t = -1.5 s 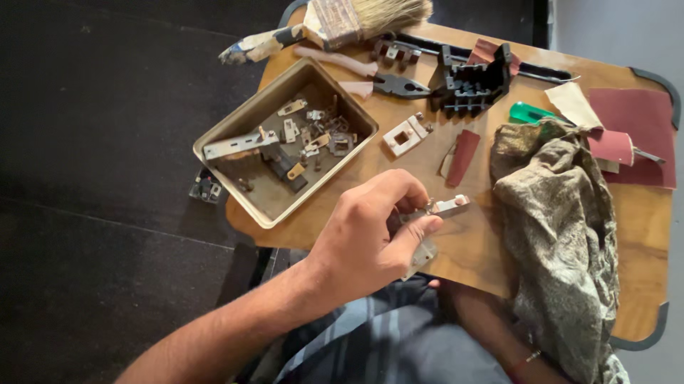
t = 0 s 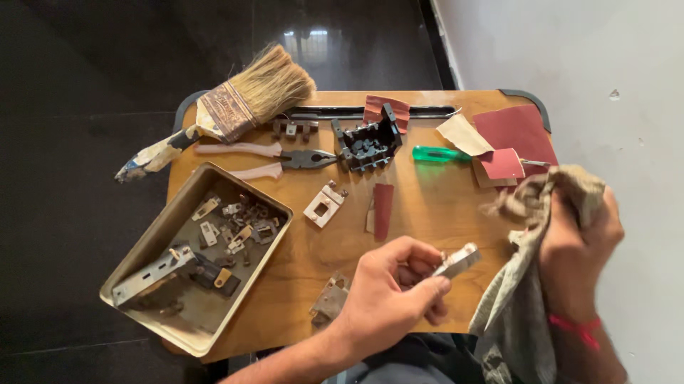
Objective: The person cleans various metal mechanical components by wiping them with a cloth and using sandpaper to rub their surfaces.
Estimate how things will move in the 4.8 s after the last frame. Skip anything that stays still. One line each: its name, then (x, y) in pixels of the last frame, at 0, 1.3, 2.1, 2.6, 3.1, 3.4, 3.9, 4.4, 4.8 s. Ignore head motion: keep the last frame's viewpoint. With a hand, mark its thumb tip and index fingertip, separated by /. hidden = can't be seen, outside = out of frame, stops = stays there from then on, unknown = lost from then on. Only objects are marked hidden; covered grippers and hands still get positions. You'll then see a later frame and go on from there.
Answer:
dirty grey cloth rag: (529, 261) (479, 275) (480, 277) (481, 291) (477, 365) (473, 364) (487, 362) stops
small metal contact block: (455, 262) (432, 219) (455, 225) (444, 249) (421, 216) stops
folded red sandpaper strip: (382, 211) (382, 211) (382, 211) (382, 211) (382, 211) (381, 206) (381, 198) (392, 218) (419, 193)
left hand: (446, 282)/(444, 267) (425, 210)/(432, 204) (462, 239)/(463, 218) (447, 264)/(450, 238) (414, 228)/(417, 206) (411, 230)/(415, 219) (406, 244)/(397, 234) (378, 244)/(362, 248) (414, 218)/(396, 200)
right hand: (562, 189)/(559, 181) (465, 249)/(456, 217) (486, 232)/(477, 205) (478, 252)/(471, 234) (511, 378)/(494, 372) (517, 383)/(479, 363) (442, 200)/(442, 192) (396, 199)/(402, 189) (449, 178)/(447, 177)

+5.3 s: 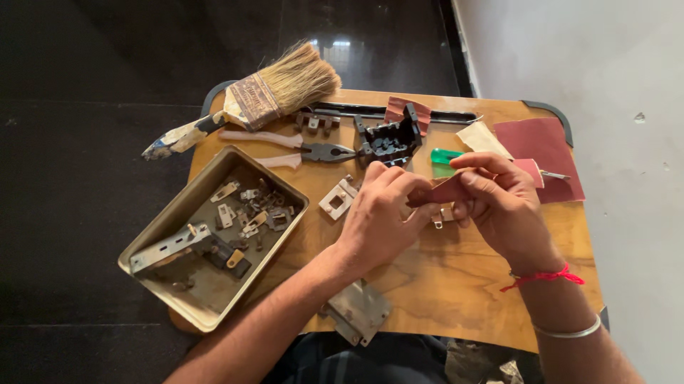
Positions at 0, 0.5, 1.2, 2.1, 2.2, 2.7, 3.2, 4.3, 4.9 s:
folded red sandpaper strip: (442, 191) (430, 187) (440, 188) (439, 196) (436, 194) (433, 192) (430, 199) (419, 197) (427, 195)
left hand: (429, 210)/(426, 186) (419, 191)/(422, 191) (422, 202)/(424, 188) (420, 204)/(431, 194) (422, 205)/(428, 190) (427, 205)/(432, 184) (430, 209)/(431, 199) (424, 199)/(430, 203) (419, 190)/(427, 205)
right hand: (471, 174)/(458, 163) (455, 187)/(450, 183) (441, 199)/(435, 194) (445, 198)/(446, 178) (448, 194)/(447, 182) (444, 203)/(446, 175) (447, 202)/(443, 190) (441, 211)/(435, 196) (443, 199)/(438, 192)

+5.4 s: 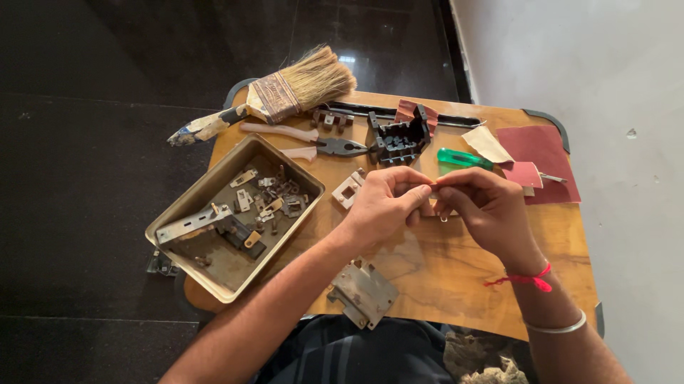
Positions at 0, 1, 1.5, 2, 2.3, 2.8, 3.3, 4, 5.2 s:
folded red sandpaper strip: (434, 185) (443, 185) (471, 175) (482, 171) (474, 211) (451, 226) (451, 241) (448, 245) (444, 238)
left hand: (428, 189)/(434, 188) (437, 189)/(436, 177) (451, 210)/(453, 180) (432, 239)/(426, 210) (432, 252)/(439, 186) (434, 247)/(439, 193) stops
right hand: (446, 191)/(439, 183) (455, 189)/(464, 176) (488, 171)/(482, 169) (485, 161)/(498, 140) (478, 199)/(475, 182) (456, 232)/(454, 226) (458, 238)/(452, 222) (457, 242)/(449, 227) (449, 274)/(451, 229)

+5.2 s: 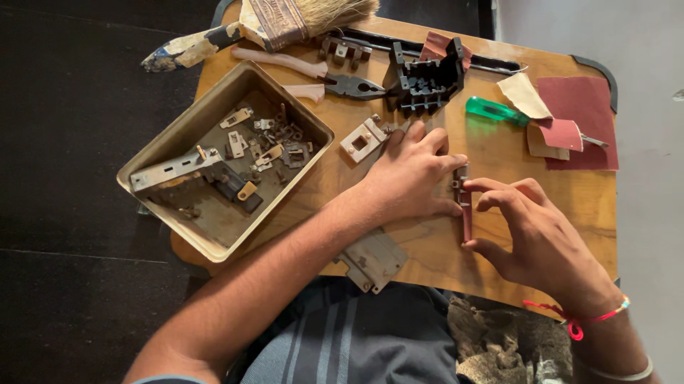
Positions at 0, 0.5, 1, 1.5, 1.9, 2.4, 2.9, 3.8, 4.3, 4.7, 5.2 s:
small metal contact block: (462, 187) (461, 186) (461, 188) (462, 187) (461, 187) (462, 182) (462, 179) (488, 184) (491, 192) (497, 190) (502, 196)
folded red sandpaper strip: (467, 210) (468, 198) (466, 198) (467, 200) (466, 196) (465, 186) (463, 182) (493, 183) (499, 192) (503, 189) (509, 190)
left hand: (456, 218)/(463, 160) (456, 217)/(464, 161) (457, 216)/(463, 161) (456, 216)/(464, 162) (457, 216)/(464, 159) (455, 212)/(457, 149) (453, 206)/(459, 150) (488, 146)/(519, 193) (501, 138)/(511, 188) (505, 133)/(520, 197) (513, 130)/(515, 209)
right hand: (466, 249)/(478, 201) (475, 226)/(475, 197) (469, 226)/(491, 201) (471, 229)/(470, 165) (473, 219)/(468, 164) (463, 214)/(507, 176) (461, 211)/(503, 169) (454, 226)/(561, 205) (459, 234)/(576, 209) stops

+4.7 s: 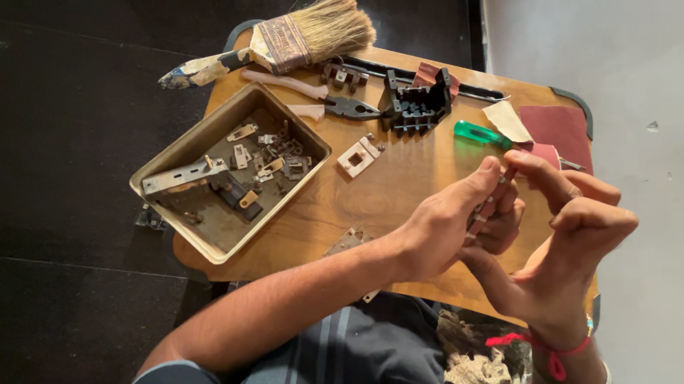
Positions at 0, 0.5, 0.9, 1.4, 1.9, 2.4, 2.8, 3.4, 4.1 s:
small metal contact block: (485, 204) (489, 209) (485, 203) (491, 208) (482, 206) (479, 205) (485, 203) (484, 161) (468, 162)
folded red sandpaper strip: (491, 203) (496, 204) (487, 210) (498, 202) (482, 211) (486, 200) (492, 197) (498, 155) (481, 154)
left hand: (491, 153)/(506, 211) (498, 149)/(501, 221) (486, 147)/(501, 200) (499, 152)/(497, 219) (485, 148)/(515, 210) (485, 148)/(491, 208) (484, 150)/(495, 203) (489, 110)/(511, 154) (466, 138)/(488, 156)
right hand: (451, 241)/(555, 221) (454, 241)/(555, 222) (451, 242)/(548, 225) (458, 237)/(561, 218) (446, 247)/(542, 230) (448, 241)/(547, 215) (454, 234)/(552, 209) (467, 189)/(564, 166) (453, 190)/(535, 156)

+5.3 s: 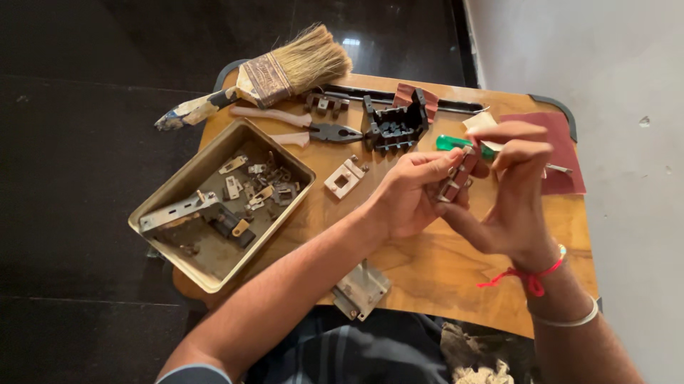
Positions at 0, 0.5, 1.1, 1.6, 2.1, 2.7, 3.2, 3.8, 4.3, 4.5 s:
small metal contact block: (453, 177) (442, 180) (447, 180) (447, 184) (453, 188) (477, 150) (446, 143) (450, 140) (457, 141) (457, 143)
folded red sandpaper strip: (458, 175) (447, 178) (452, 178) (453, 181) (458, 184) (486, 148) (455, 150) (457, 146) (467, 149) (466, 149)
left hand: (448, 154)/(470, 162) (446, 156)/(462, 183) (453, 153)/(468, 184) (450, 157)/(467, 190) (457, 160)/(474, 194) (458, 163)/(469, 142) (422, 137)/(433, 128) (429, 136)/(440, 110) (436, 139)/(450, 120) (441, 144)/(451, 122)
right hand: (439, 198)/(498, 167) (480, 158)/(474, 161) (485, 153)/(487, 159) (490, 152)/(492, 160) (494, 150)/(494, 161) (530, 130)/(526, 139) (485, 158)/(488, 169) (482, 160)/(482, 174) (498, 161)/(498, 172) (496, 157)/(496, 166)

